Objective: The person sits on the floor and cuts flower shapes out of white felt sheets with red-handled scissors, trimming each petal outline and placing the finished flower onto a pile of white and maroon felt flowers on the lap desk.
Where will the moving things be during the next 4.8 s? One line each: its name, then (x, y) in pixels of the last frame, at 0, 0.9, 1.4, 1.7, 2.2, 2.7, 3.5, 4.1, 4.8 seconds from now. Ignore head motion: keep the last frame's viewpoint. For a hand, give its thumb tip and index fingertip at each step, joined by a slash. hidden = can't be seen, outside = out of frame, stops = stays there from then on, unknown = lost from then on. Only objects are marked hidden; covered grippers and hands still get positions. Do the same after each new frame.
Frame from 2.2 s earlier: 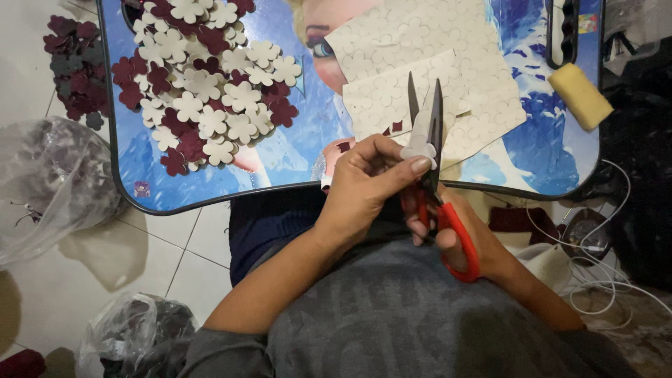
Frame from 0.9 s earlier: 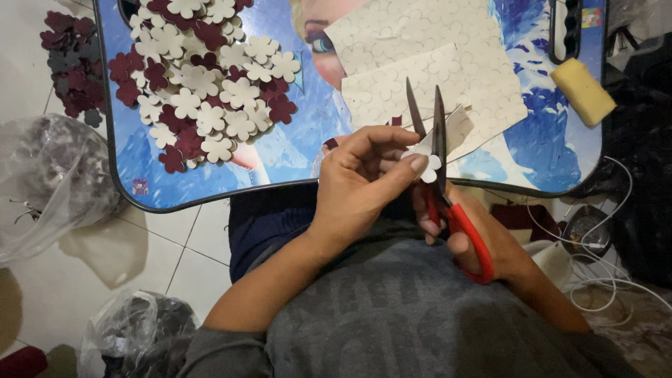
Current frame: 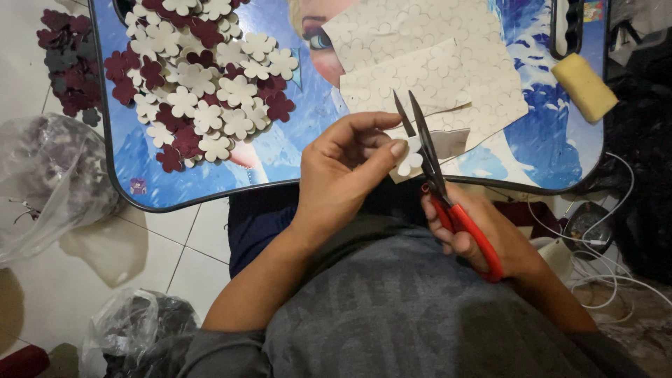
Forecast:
white felt flower: (408, 156) (402, 146) (404, 150) (400, 146) (394, 141) (402, 149) (396, 147) (412, 150) (425, 154)
left hand: (398, 149)/(397, 120) (411, 152)/(392, 107) (410, 160)/(391, 103) (405, 157)/(384, 101) (393, 146)/(364, 91) (402, 156)/(376, 90) (388, 149)/(359, 82) (404, 158)/(386, 103) (417, 162)/(405, 118)
right hand: (466, 238)/(433, 220) (457, 244)/(424, 211) (465, 241)/(424, 212) (464, 241)/(429, 218) (461, 245)/(432, 223) (461, 243)/(426, 217) (461, 254)/(449, 230) (467, 238)/(420, 212) (467, 241)/(422, 213)

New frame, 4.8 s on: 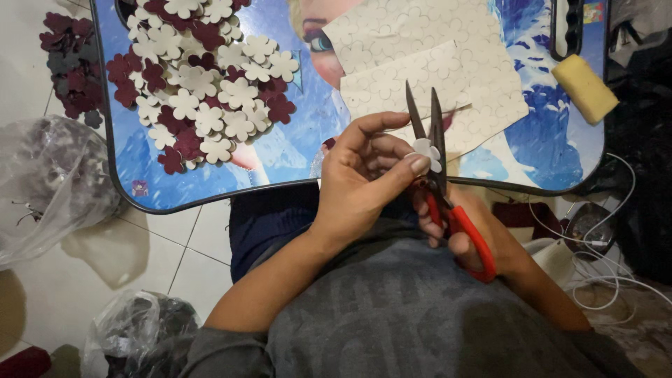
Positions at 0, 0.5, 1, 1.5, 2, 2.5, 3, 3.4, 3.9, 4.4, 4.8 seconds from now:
red-handled scissors: (442, 191) (443, 190) (444, 193) (441, 193) (440, 193) (437, 194) (453, 177) (456, 174) (450, 175) (449, 176) (476, 172)
white felt flower: (425, 155) (427, 156) (427, 167) (419, 168) (416, 168) (405, 171) (388, 129) (391, 127) (390, 128) (389, 130) hidden
left hand: (417, 163)/(405, 120) (414, 157)/(399, 111) (417, 165)/(400, 115) (409, 165)/(384, 100) (406, 163)/(383, 96) (396, 168)/(373, 88) (369, 124)/(354, 78) (353, 105)/(359, 78) (380, 127)/(357, 77) (376, 126)/(345, 74) (304, 100)/(248, 62)
right hand: (468, 242)/(423, 214) (465, 243)/(421, 206) (471, 243)/(421, 204) (466, 246)/(422, 202) (460, 247)/(432, 217) (456, 252)/(450, 226) (473, 213)/(447, 209) (478, 209)/(447, 207) (466, 206)/(445, 208) (464, 209)/(444, 210) (502, 210)/(462, 205)

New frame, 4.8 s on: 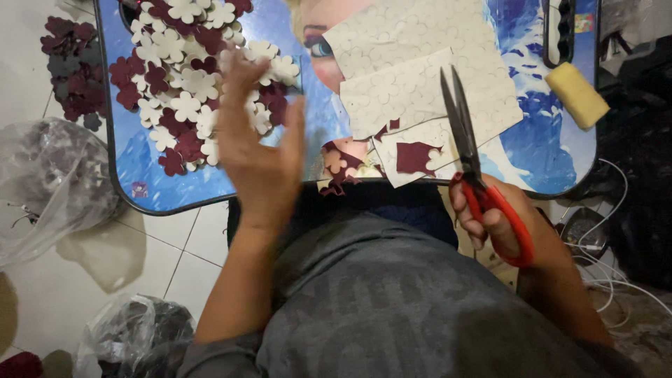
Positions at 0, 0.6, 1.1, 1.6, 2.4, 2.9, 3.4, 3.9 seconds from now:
red-handled scissors: (472, 176) (470, 171) (444, 185) (445, 188) (445, 191) (464, 182) (478, 177) (468, 180)
notched white and maroon felt piece: (416, 158) (403, 139) (391, 120) (412, 144) (411, 148) (431, 131) (442, 131) (442, 131)
large white felt sheet with flower outlines: (439, 46) (439, 46) (439, 46) (439, 46) (439, 46) (439, 46) (439, 46) (413, 50)
small white felt sheet with flower outlines: (399, 91) (399, 91) (399, 91) (399, 91) (399, 91) (399, 91) (399, 91) (363, 80)
left hand: (304, 104)/(250, 66) (419, 164)/(428, 146) (389, 133)/(388, 102) (408, 153)/(403, 129) (407, 157)/(404, 133) (410, 155)/(399, 131) (412, 188)/(420, 157) (333, 152)/(337, 132)
right hand: (498, 213)/(459, 209) (487, 217)/(452, 202) (457, 234)/(423, 203) (457, 248)/(419, 195) (459, 246)/(433, 213) (466, 220)/(447, 207) (491, 228)/(457, 207) (472, 229)/(453, 207)

